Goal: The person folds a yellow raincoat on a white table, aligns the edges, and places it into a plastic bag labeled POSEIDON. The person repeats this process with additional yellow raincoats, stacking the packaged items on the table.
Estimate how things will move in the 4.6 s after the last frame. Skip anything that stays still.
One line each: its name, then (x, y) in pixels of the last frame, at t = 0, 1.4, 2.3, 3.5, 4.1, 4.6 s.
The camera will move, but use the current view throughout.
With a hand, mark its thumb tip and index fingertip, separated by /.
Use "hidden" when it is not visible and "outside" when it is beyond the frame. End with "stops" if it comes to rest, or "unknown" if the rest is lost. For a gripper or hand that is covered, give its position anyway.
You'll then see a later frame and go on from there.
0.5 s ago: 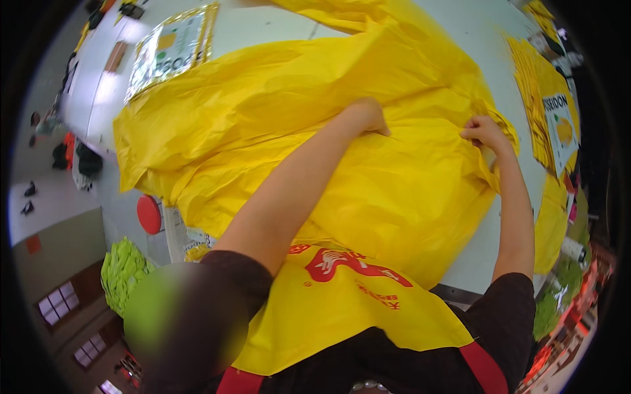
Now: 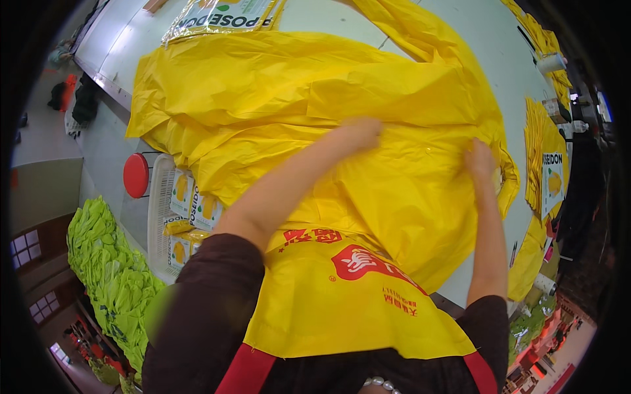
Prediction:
yellow raincoat: (330, 133) (302, 129) (330, 119) (331, 119) (325, 122) (334, 117)
left hand: (376, 142)/(373, 137) (272, 129)/(266, 126) (204, 119)/(203, 109) (263, 140)/(267, 132) (270, 136)/(270, 132) (266, 123)/(263, 124)
right hand: (468, 152)/(474, 146) (360, 139)/(367, 138) (414, 100)/(420, 101) (282, 116)/(278, 107) (284, 123)/(285, 118) (276, 122)/(279, 120)

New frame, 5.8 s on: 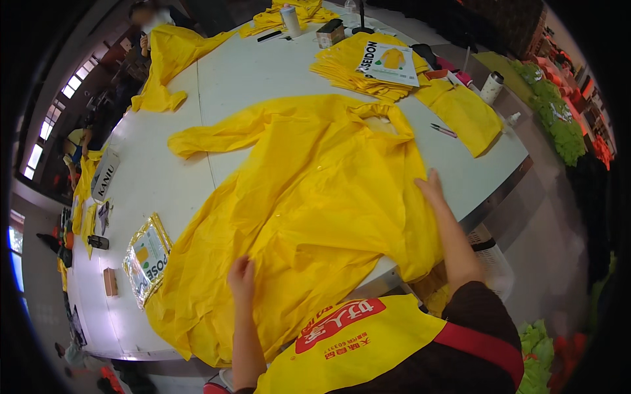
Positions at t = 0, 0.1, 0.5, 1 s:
yellow raincoat: (296, 212) (289, 214) (254, 255) (228, 329)
left hand: (250, 266)/(246, 260) (295, 243)/(295, 238) (275, 274)/(286, 259) outside
right hand: (412, 180)/(421, 169) (382, 187)/(381, 173) (387, 233)/(376, 211) (273, 212)/(269, 202)

